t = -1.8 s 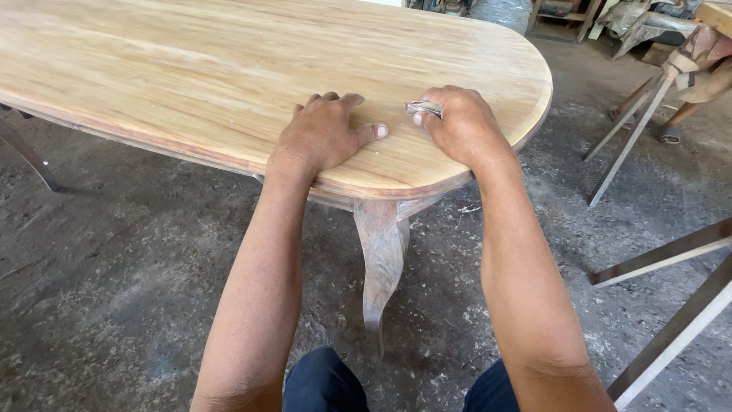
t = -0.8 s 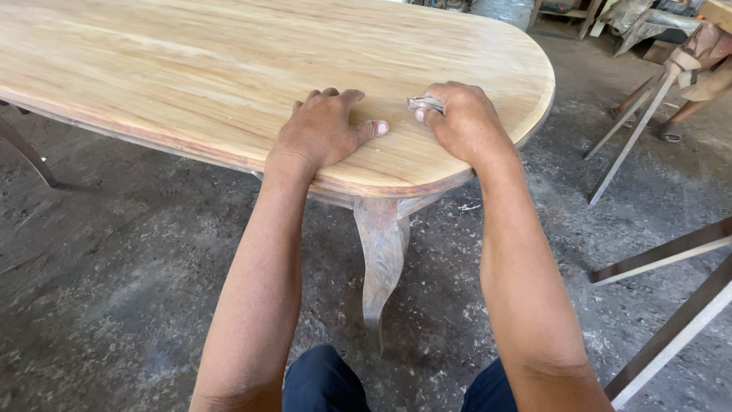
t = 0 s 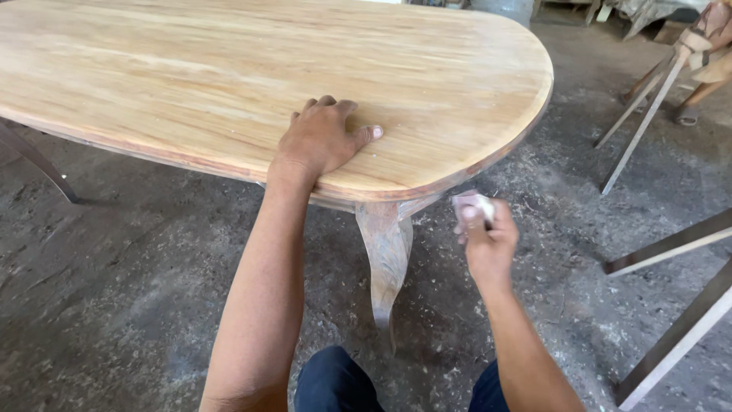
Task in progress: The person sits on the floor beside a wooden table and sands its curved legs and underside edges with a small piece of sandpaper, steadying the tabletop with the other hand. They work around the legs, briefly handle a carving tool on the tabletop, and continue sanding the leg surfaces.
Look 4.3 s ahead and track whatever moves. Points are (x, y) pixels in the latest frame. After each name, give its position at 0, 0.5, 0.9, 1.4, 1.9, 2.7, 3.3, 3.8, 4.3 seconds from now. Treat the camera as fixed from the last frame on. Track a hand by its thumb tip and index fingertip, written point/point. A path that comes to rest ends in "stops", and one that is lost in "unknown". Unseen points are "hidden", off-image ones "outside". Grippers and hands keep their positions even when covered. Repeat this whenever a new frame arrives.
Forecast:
folded piece of sandpaper: (472, 205) (472, 184) (453, 199) (421, 216) (422, 208) (420, 217) (422, 214) (418, 207) (404, 219)
right hand: (466, 201)/(466, 197) (443, 190)/(441, 183) (436, 198)/(438, 187) (428, 218)/(430, 195) (428, 218)/(424, 198) (435, 220)/(429, 195) (434, 215)/(430, 190) (427, 217)/(420, 195) (419, 225)/(412, 199)

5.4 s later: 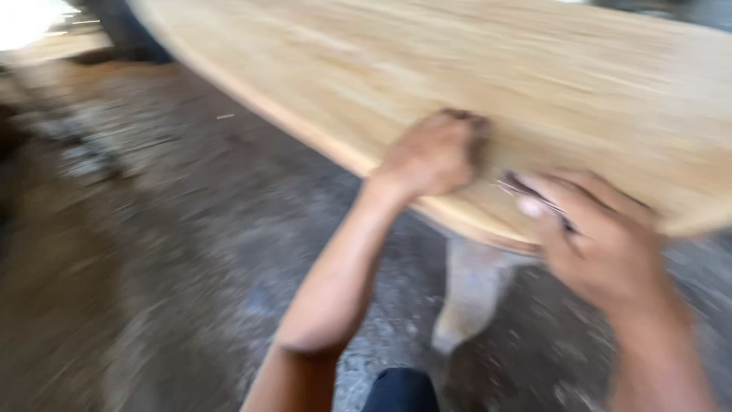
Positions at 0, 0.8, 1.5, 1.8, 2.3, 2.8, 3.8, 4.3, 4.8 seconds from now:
folded piece of sandpaper: (531, 196) (461, 201) (460, 188) (472, 165) (491, 169) (516, 175) (562, 235) (574, 234) (574, 237)
left hand: (471, 156)/(476, 141) (426, 177)/(430, 172) (439, 182)/(439, 176) (454, 144)/(441, 150) (477, 146)/(465, 131) (508, 143)/(498, 129) (523, 147)/(479, 131) (528, 153)/(484, 130) (534, 155)/(486, 133)
right hand: (543, 207)/(537, 184) (483, 207)/(488, 203) (482, 199)/(479, 189) (485, 191)/(474, 188) (498, 199)/(491, 195) (516, 196)/(516, 181) (537, 227)/(553, 212) (543, 225)/(557, 224) (555, 226)/(565, 215)

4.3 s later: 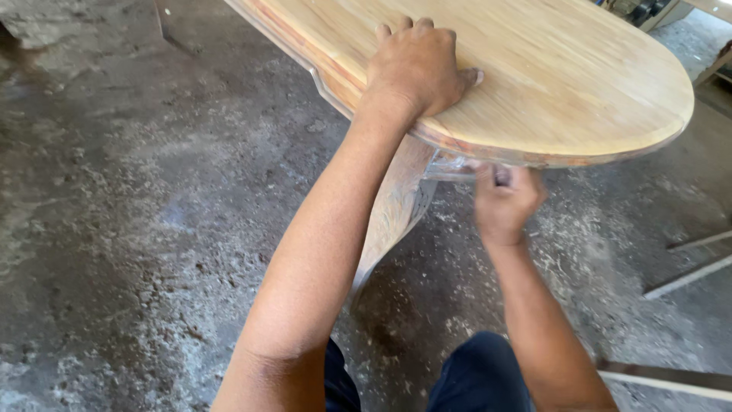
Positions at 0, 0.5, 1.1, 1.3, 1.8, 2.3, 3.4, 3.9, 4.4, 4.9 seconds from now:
folded piece of sandpaper: (501, 175) (500, 175) (494, 174) (486, 175) (484, 173) (490, 174) (490, 172) (472, 173) (436, 177) (436, 191)
right hand: (477, 164)/(489, 164) (487, 163)/(498, 152) (482, 160)/(490, 162) (485, 160)/(493, 155) (473, 167)/(481, 170) (477, 161)/(483, 160) (463, 160)/(470, 159) (448, 162)/(459, 159) (436, 174)/(445, 158) (427, 175)/(436, 164)

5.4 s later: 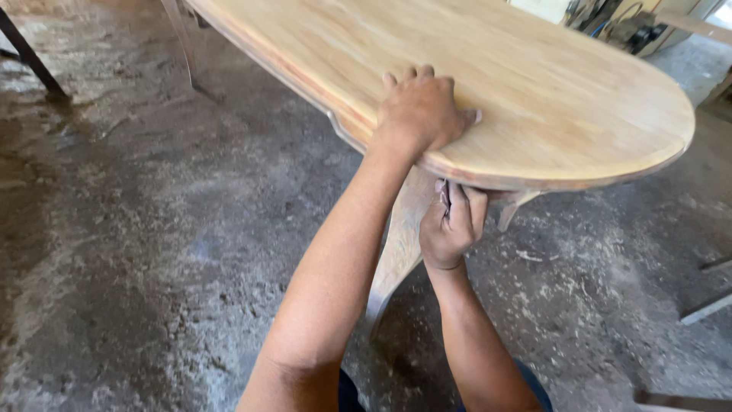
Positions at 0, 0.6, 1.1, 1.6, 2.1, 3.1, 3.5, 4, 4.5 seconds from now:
folded piece of sandpaper: (446, 199) (485, 266) (420, 229) (432, 184) (428, 193) (433, 182) (423, 188) (423, 202) (427, 188)
left hand: (479, 115)/(444, 92) (444, 225)/(424, 174) (436, 222)/(430, 208) (441, 178)/(432, 179) (441, 180)/(433, 189) (443, 176)/(432, 185) (435, 184)/(423, 191) (431, 194)/(419, 202) (432, 192)/(422, 196)
right hand: (443, 188)/(450, 177) (476, 265)/(479, 254) (519, 202)/(522, 186) (492, 126)/(495, 110) stops

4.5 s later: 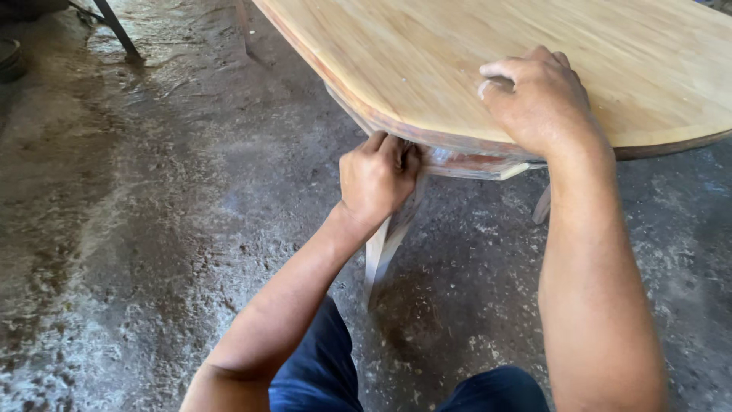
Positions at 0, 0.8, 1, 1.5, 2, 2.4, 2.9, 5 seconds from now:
folded piece of sandpaper: (404, 153) (399, 158) (394, 168) (372, 153) (372, 268) (398, 291) (409, 291) (437, 173)
left hand: (410, 158)/(397, 161) (406, 157)/(396, 159) (407, 156)/(396, 160) (381, 157)/(372, 161) (384, 269)/(371, 266) (393, 285)/(394, 276) (403, 286)/(406, 284) unknown
right hand: (481, 86)/(487, 71) (483, 89)/(487, 71) (481, 87)/(485, 69) (483, 89)/(488, 72) (529, 143)/(532, 117) (418, 296)/(406, 268) (413, 307)/(423, 272) (427, 171)/(433, 157)

